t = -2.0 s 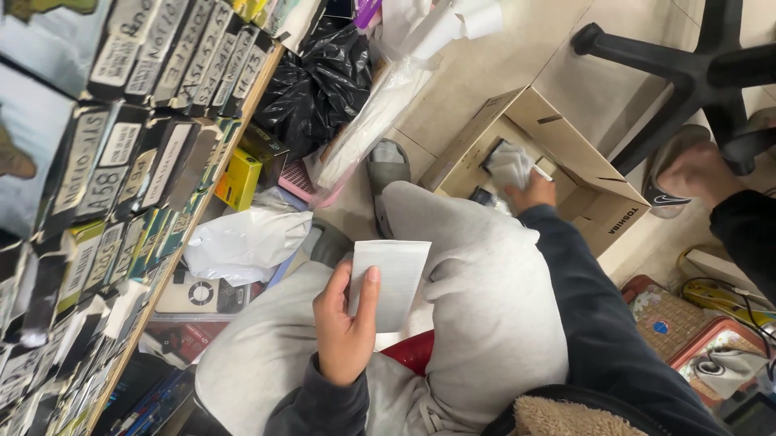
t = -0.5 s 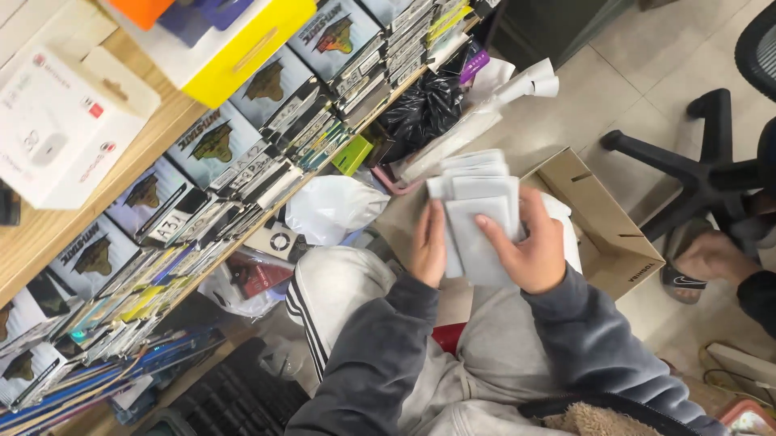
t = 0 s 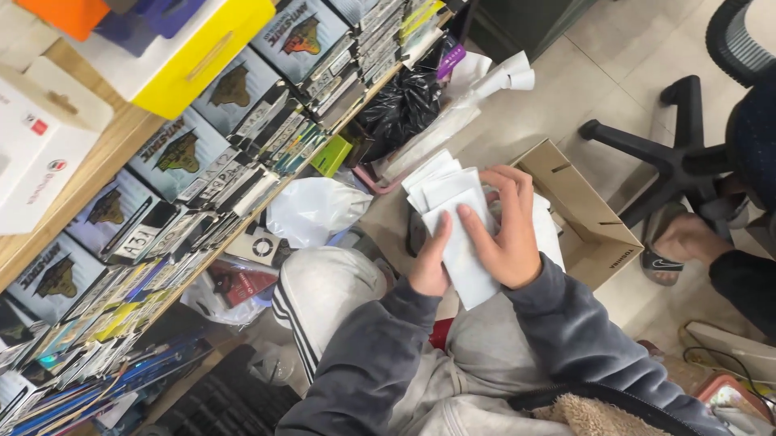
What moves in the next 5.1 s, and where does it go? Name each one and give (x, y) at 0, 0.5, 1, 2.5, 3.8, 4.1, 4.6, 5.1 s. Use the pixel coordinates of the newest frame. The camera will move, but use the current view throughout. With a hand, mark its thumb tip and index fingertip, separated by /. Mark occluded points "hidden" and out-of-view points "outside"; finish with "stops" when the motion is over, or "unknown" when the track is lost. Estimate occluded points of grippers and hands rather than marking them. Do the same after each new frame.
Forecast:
stack of white screen protector sleeves: (456, 230) (457, 268) (421, 244) (436, 229) (378, 243) (395, 244) (313, 237) (304, 240)
black and silver screen protector box with handwritten label: (527, 203) (527, 203) (527, 203) (520, 219) (385, 203) (419, 191) (418, 214) (415, 240)
left hand: (444, 212)/(460, 207) (459, 232)/(488, 247) (376, 202)/(395, 196) (423, 201)/(418, 189) (379, 205)/(385, 191) (391, 208)/(381, 181) (257, 224)/(275, 197) (247, 228)/(271, 202)
right hand: (464, 205)/(475, 177) (465, 212)/(457, 189) (453, 300)/(424, 264) (538, 236)/(543, 238) (393, 269)/(360, 192) (418, 240)/(407, 159) (394, 255)/(382, 188) (395, 288)/(365, 216)

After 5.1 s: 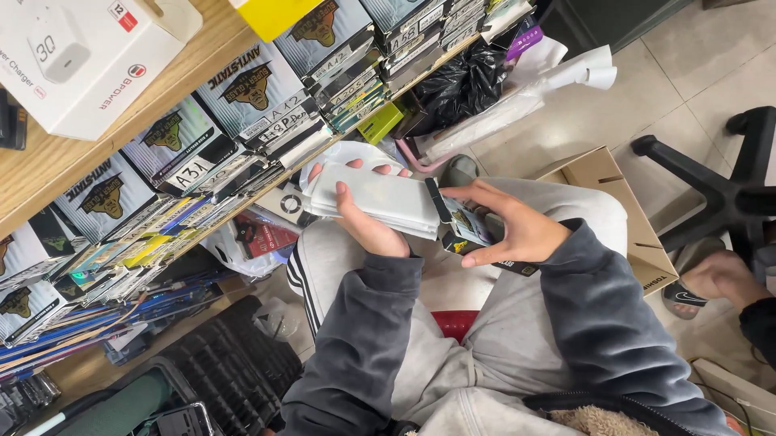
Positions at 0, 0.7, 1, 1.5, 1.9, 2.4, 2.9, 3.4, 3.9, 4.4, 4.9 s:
stack of white screen protector sleeves: (376, 200) (398, 188) hidden hidden hidden hidden hidden hidden hidden hidden hidden
black and silver screen protector box with handwritten label: (470, 226) (469, 217) (485, 218) (495, 217) (496, 222) (497, 220) (479, 201) (458, 199) (259, 284) (19, 382) (4, 353)
left hand: (326, 174)/(347, 154) (403, 178)/(381, 162) (456, 186)/(450, 163) (454, 176)/(460, 153) (454, 178)/(460, 158) (454, 181)/(441, 145) (439, 176)/(446, 165) (474, 204)/(450, 180) (283, 305)/(264, 285) (84, 398)/(64, 383) (62, 380)/(40, 344)
right hand: (457, 269)/(437, 188) (445, 246)/(441, 177) (469, 196)/(464, 167) (486, 184)/(466, 173) (465, 184)/(468, 175) (478, 188)/(456, 184) (451, 218)/(480, 143) (445, 221)/(468, 162) (444, 230)/(450, 187) (438, 235)/(437, 205) (439, 233)/(435, 204)

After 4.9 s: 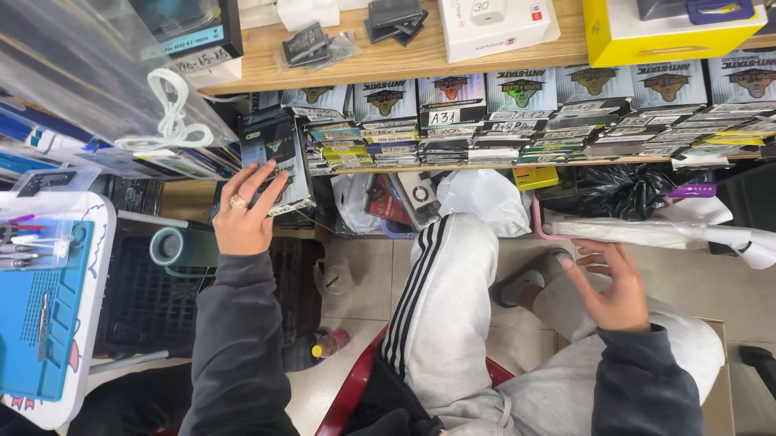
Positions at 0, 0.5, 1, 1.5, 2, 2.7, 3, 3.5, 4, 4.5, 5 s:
black and silver screen protector box with handwritten label: (274, 163) (268, 136) (257, 120) (240, 104) stops
black and silver screen protector box: hidden hidden hidden hidden hidden (568, 360) (556, 357) (596, 360) (655, 366) outside (558, 339)
left hand: (271, 204)/(286, 172) (296, 171)/(284, 132) (265, 165)/(273, 131) (301, 169)/(279, 128) (493, 304)/(495, 267) (506, 302)/(511, 277) (511, 301)/(516, 275) (516, 299)/(524, 273) (499, 318)/(510, 289) outside unknown
right hand: (565, 268)/(575, 244) (560, 262)/(568, 241) (562, 263)/(563, 241) (587, 267)/(589, 247) (659, 344)/(664, 350) (568, 380)/(584, 379) (570, 394)/(575, 390) (589, 379)/(591, 375) (664, 385)/(668, 399) outside (599, 360)/(611, 351)

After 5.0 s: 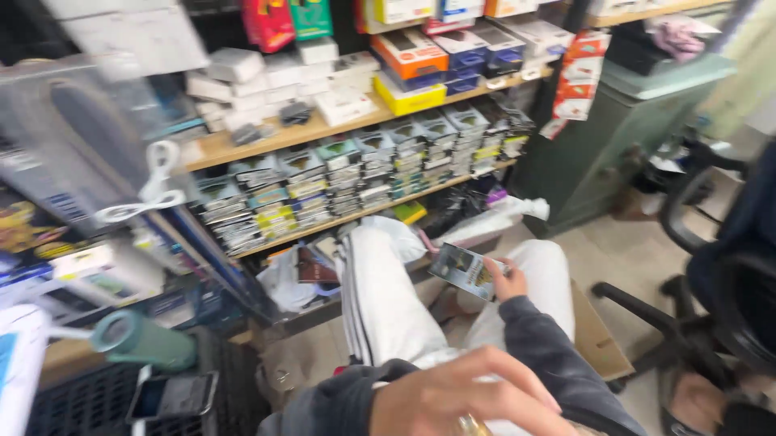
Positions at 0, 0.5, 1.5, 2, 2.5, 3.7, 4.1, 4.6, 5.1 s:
black and silver screen protector box: (466, 270) (470, 278) (474, 276) (474, 276) (474, 276) (474, 277) (473, 276) (487, 287) (459, 262)
left hand: outside/(552, 428) outside outside outside outside outside outside (475, 271)/(496, 268) (465, 274)/(434, 245)
right hand: (487, 264)/(494, 263) (483, 262)/(493, 263) (489, 266)/(495, 266) (490, 266)/(495, 267) (487, 266)/(494, 265) (489, 265)/(494, 266) (488, 265)/(493, 265) (492, 265)/(499, 264) (485, 251)/(478, 262)

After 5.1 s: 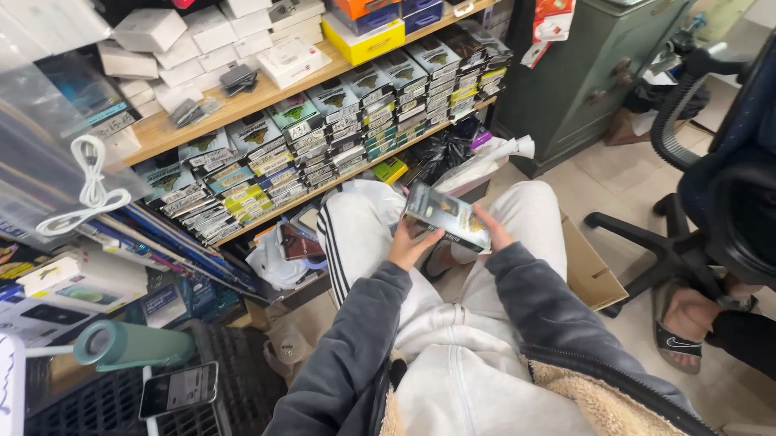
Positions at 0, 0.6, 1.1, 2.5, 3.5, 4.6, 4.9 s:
black and silver screen protector box: (446, 218) (417, 227) (418, 227) (343, 222) (431, 279) (566, 244) (540, 292)
stack of white screen protector sleeves: hidden hidden hidden (440, 216) (424, 231) (393, 219) (390, 218)
left hand: (452, 231)/(419, 204) (445, 233)/(404, 199) (451, 239)/(414, 200) (329, 214)/(339, 198) (425, 217)/(410, 230) (376, 204)/(385, 212) (372, 203)/(382, 211)
right hand: (472, 203)/(468, 214) (445, 238)/(442, 227) (446, 222)/(433, 238) (463, 214)/(452, 221) (442, 222)/(443, 217) (568, 246)/(583, 257) (546, 289)/(559, 293)

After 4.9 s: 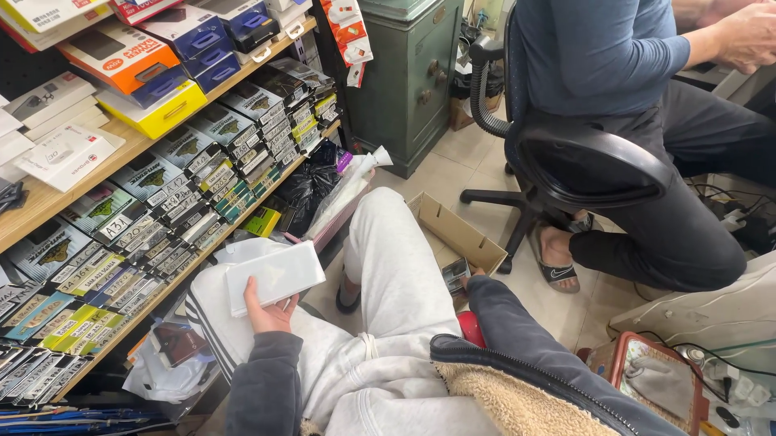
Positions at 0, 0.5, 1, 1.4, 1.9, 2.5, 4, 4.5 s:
stack of white screen protector sleeves: (275, 277) (273, 277) (272, 278) (279, 278) (332, 264) (342, 302) stops
left hand: (247, 272)/(266, 273) (245, 273)/(265, 275) (245, 278)/(264, 278) (251, 281)/(274, 278) (342, 301)/(334, 280) (344, 290)/(336, 290) (342, 293)/(342, 293) (347, 299)/(344, 297)
right hand: (459, 271)/(471, 269) (454, 282)/(462, 273) (472, 258)/(476, 251) (415, 211)/(416, 201) (354, 236)/(351, 238) (337, 276)/(340, 262) (355, 252)/(356, 256) (358, 250)/(360, 253)

